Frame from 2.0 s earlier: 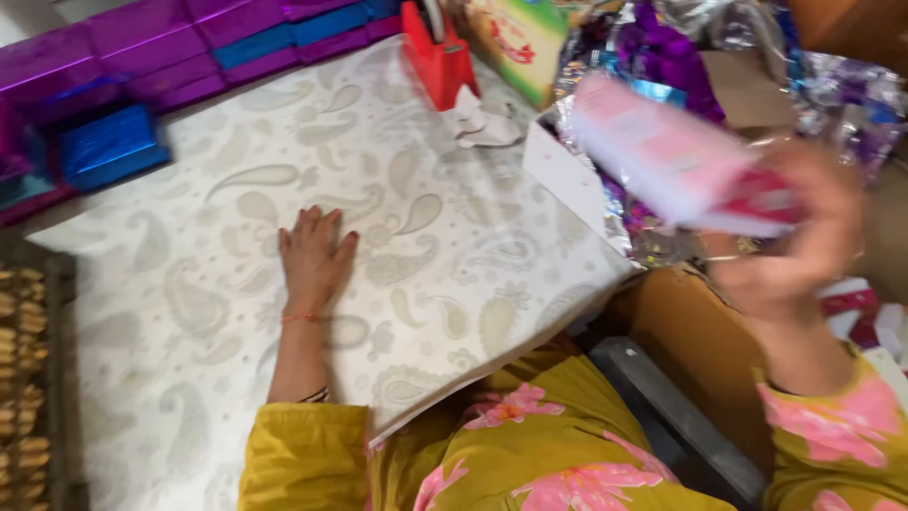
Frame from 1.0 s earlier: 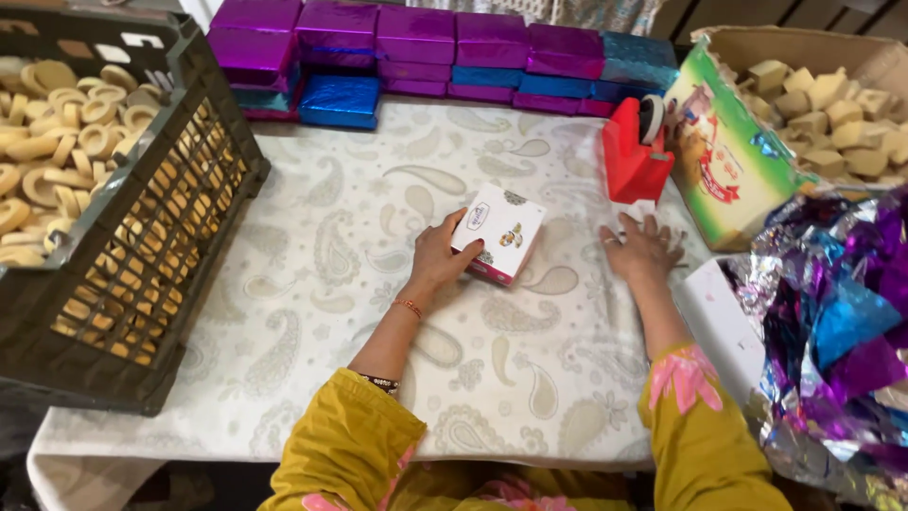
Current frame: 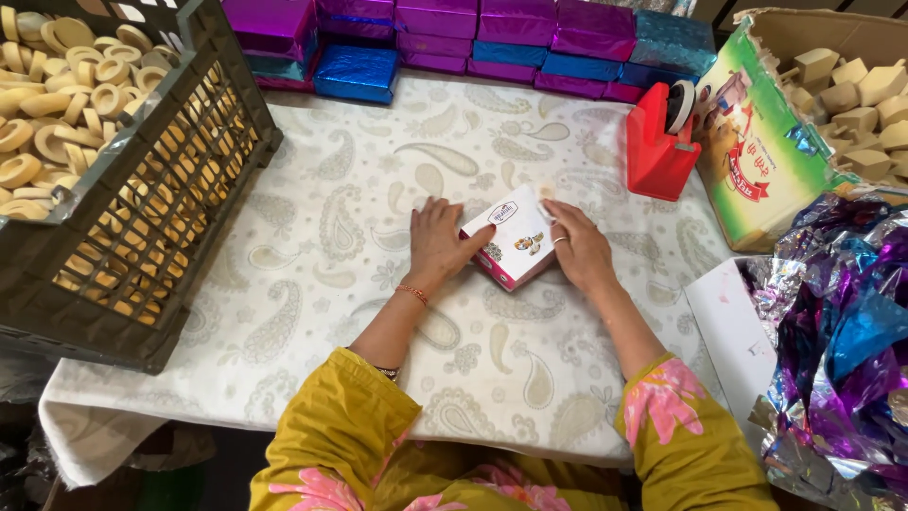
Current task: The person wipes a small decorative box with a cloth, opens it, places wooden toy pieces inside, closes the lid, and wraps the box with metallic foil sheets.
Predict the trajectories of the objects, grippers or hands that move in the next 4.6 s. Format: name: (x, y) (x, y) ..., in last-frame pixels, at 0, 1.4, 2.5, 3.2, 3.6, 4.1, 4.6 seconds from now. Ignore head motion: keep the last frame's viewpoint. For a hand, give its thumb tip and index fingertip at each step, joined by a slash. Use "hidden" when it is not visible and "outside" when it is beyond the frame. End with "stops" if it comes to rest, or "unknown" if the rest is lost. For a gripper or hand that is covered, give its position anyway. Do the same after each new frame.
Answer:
white and pink printed box lid: (512, 236) (535, 237) (550, 230) (500, 211) (544, 233) (498, 227) (518, 239)
small white cloth: (548, 200) (574, 202) (578, 183) (560, 224) (589, 186) (541, 220) (556, 207)
left hand: (494, 236)/(471, 206) (512, 244)/(499, 212) (534, 261)/(528, 209) (475, 206)/(458, 187) (516, 243)/(501, 211) (494, 231)/(455, 190) (479, 211)/(463, 173)
right hand: (553, 230)/(542, 204) (572, 216)/(573, 193) (590, 208)/(586, 189) (551, 223)/(549, 207) (597, 210)/(589, 203) (534, 228)/(526, 214) (563, 217)/(555, 211)

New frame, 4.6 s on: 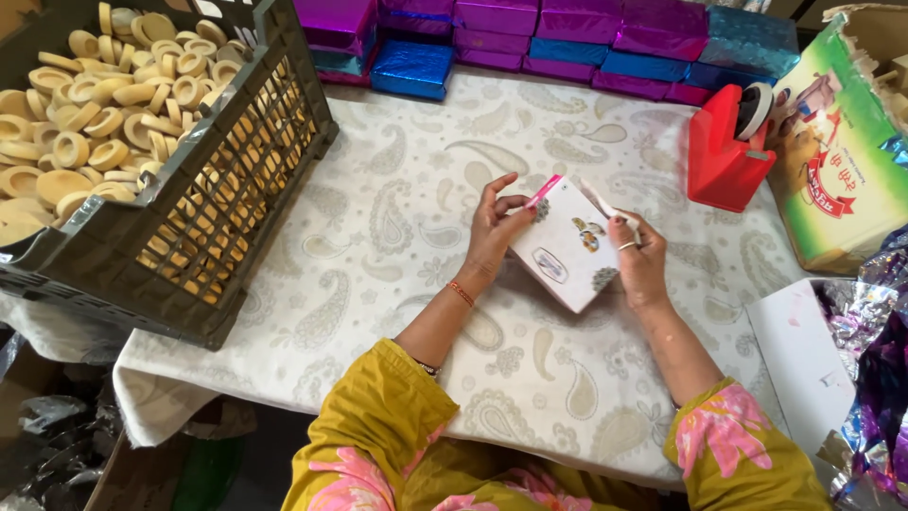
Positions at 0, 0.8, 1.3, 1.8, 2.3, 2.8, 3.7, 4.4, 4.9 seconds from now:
white and pink printed box lid: (566, 243) (606, 238) (600, 236) (592, 231) (590, 244) (559, 230) (556, 211) (565, 235) (540, 217)
small white cloth: (607, 212) (571, 224) (663, 197) (587, 210) (646, 203) (617, 206) (607, 249) (621, 230) (606, 223)
left hand: (528, 212)/(513, 174) (566, 256)/(549, 212) (581, 266)/(562, 204) (578, 270)/(560, 191) (575, 258)/(550, 189) (540, 219)/(523, 196) (517, 205)/(511, 189) (557, 242)/(550, 225) (525, 216)/(488, 178)
right hand: (614, 223)/(606, 216) (543, 289)/(538, 238) (664, 212)/(654, 213) (577, 254)/(570, 220) (666, 209)/(641, 206) (613, 224)/(600, 211) (630, 232)/(625, 207) (606, 225)/(598, 217) (592, 233)/(588, 223)

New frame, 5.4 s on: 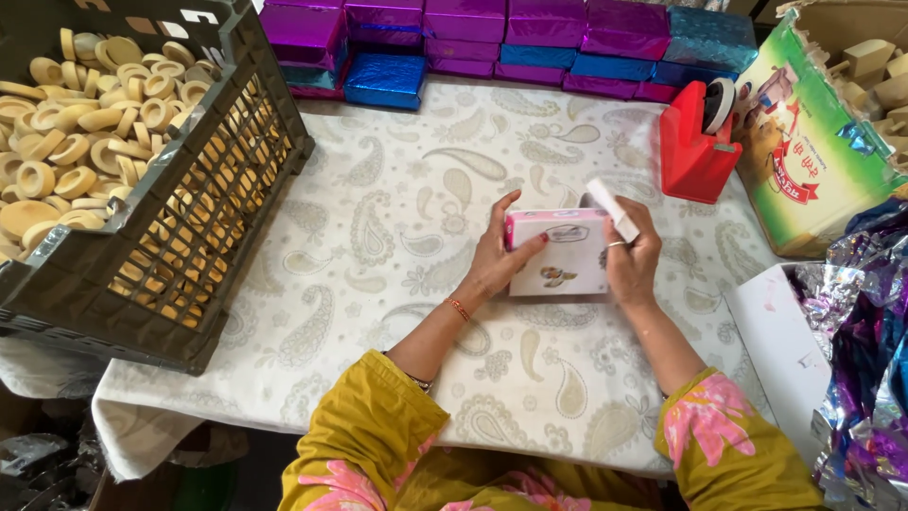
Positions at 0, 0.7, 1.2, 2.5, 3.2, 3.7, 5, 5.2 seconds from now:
white and pink printed box lid: (558, 253) (565, 242) (587, 238) (584, 233) (492, 188) (509, 200) (539, 220) (557, 223)
small white cloth: (611, 209) (575, 215) (651, 195) (621, 200) (561, 233) (570, 227) (598, 251) (612, 251)
left hand: (543, 239)/(518, 196) (554, 278)/(546, 247) (570, 269)/(560, 222) (570, 264)/(555, 220) (471, 190)/(460, 187) (498, 200)/(470, 180) (520, 218)/(505, 199) (513, 214)/(510, 202)
right hand: (613, 216)/(612, 202) (543, 270)/(536, 234) (655, 213)/(654, 192) (654, 202)/(638, 196) (584, 222)/(580, 210) (586, 240)/(580, 227) (583, 227)/(587, 203) (614, 208)/(608, 193)

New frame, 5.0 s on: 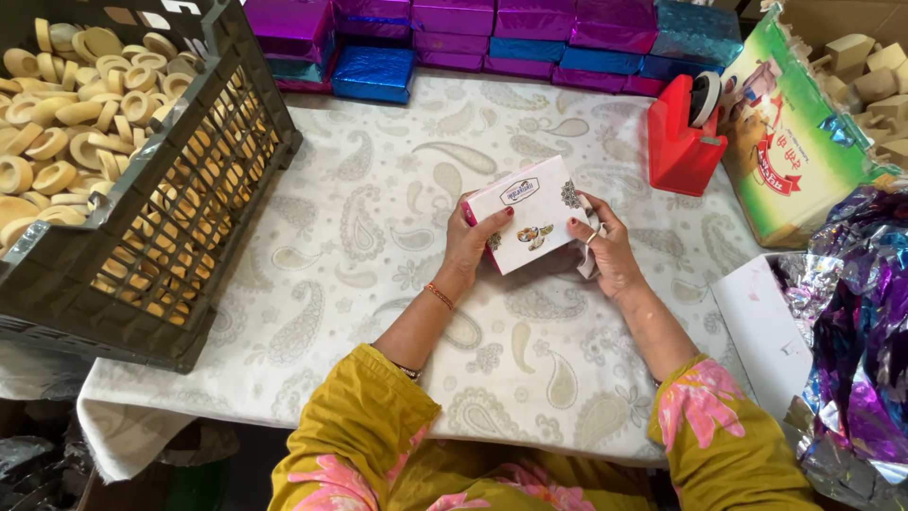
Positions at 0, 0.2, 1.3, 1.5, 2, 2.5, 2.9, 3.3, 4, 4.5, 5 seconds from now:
white and pink printed box lid: (528, 214) (546, 217) (524, 214) (568, 233) (543, 228) (541, 242) (553, 239) (509, 195) (546, 247) (536, 214) (527, 215)
small white cloth: (587, 244) (601, 244) (582, 239) (617, 192) (624, 207) (571, 203) (596, 193) (575, 228) (594, 206) (621, 214) (649, 222)
left hand: (509, 212)/(494, 194) (502, 208)/(499, 197) (480, 203)/(464, 191) (530, 248)/(512, 202) (525, 225)/(499, 194) (531, 246)/(515, 210) (536, 245)/(518, 207) (493, 206)/(469, 183) (539, 251)/(522, 216) (513, 217)/(491, 190) (493, 204)/(486, 194)
right hand: (572, 221)/(575, 196) (602, 201)/(596, 187) (574, 217)/(580, 195) (614, 202)/(618, 187) (615, 200)/(617, 191) (522, 253)/(521, 212) (594, 199)/(589, 182) (580, 214)/(575, 205) (537, 241)/(540, 205) (638, 206)/(678, 175) (542, 258)/(571, 194)

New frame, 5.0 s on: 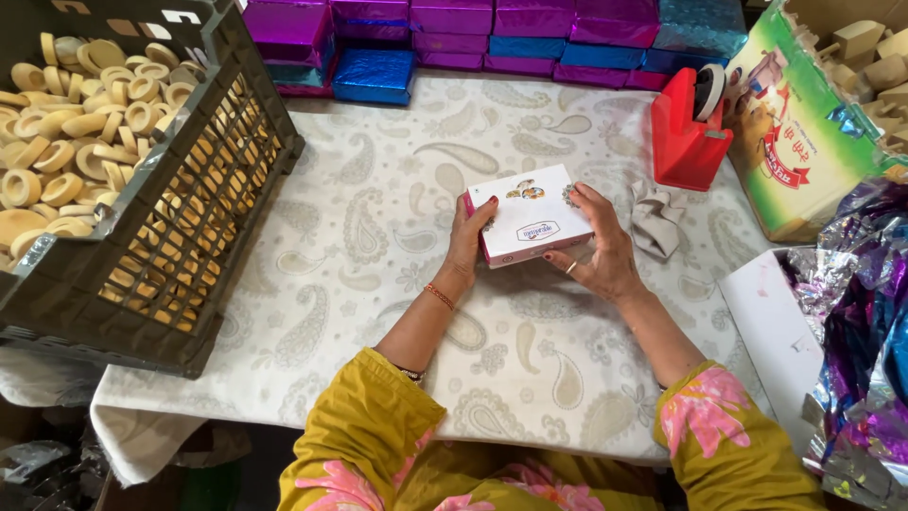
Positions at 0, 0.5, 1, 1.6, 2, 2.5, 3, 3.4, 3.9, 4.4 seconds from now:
white box base: hidden (489, 207) (512, 218) (525, 236) (528, 234) (526, 234) (532, 233) stops
left hand: (495, 203)/(488, 193) (504, 213)/(467, 171) (547, 249)/(481, 166) (511, 219)/(470, 168) (499, 208)/(473, 175) (501, 210)/(471, 173) (507, 212)/(474, 174) stops
right hand: (544, 257)/(573, 193) (555, 237)/(571, 203) (541, 247)/(561, 209) (560, 241)/(564, 199) (567, 241)/(561, 195) (567, 242)/(556, 203) (576, 235)/(558, 206) (571, 241)/(552, 207) (581, 230)/(559, 205) (577, 234)/(560, 201)

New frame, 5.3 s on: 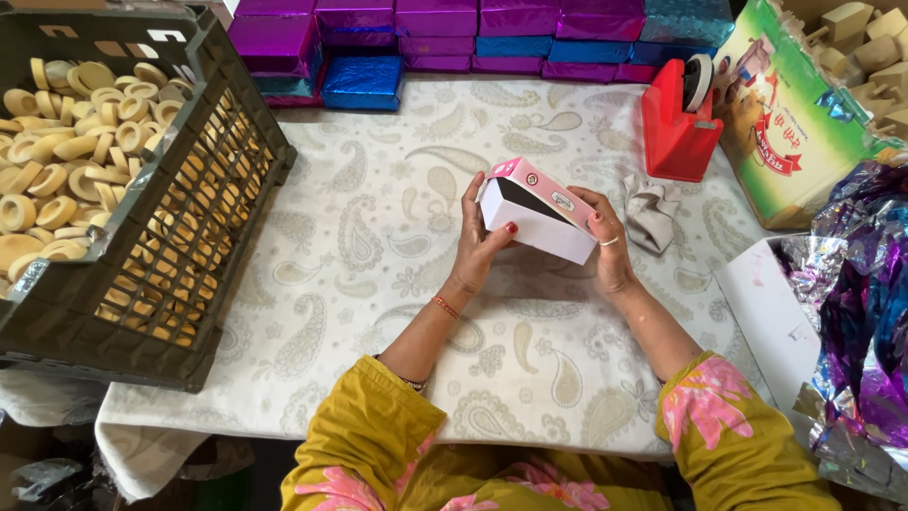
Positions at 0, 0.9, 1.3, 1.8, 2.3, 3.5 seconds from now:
white and pink printed box lid: (550, 192) (704, 144) (579, 173) (614, 165) (607, 177) (602, 175)
small white cloth: (651, 214) hidden hidden hidden hidden (674, 178)
left hand: (511, 226)/(480, 172) (502, 223)/(486, 174) (479, 206)/(486, 186) (494, 210)/(485, 192) (492, 209)/(484, 196) (492, 215)/(486, 207)
right hand: (593, 218)/(568, 193) (735, 190)/(706, 166) (589, 215)/(622, 175) (687, 173)/(634, 170) (659, 186)/(641, 197) (630, 207)/(631, 203)

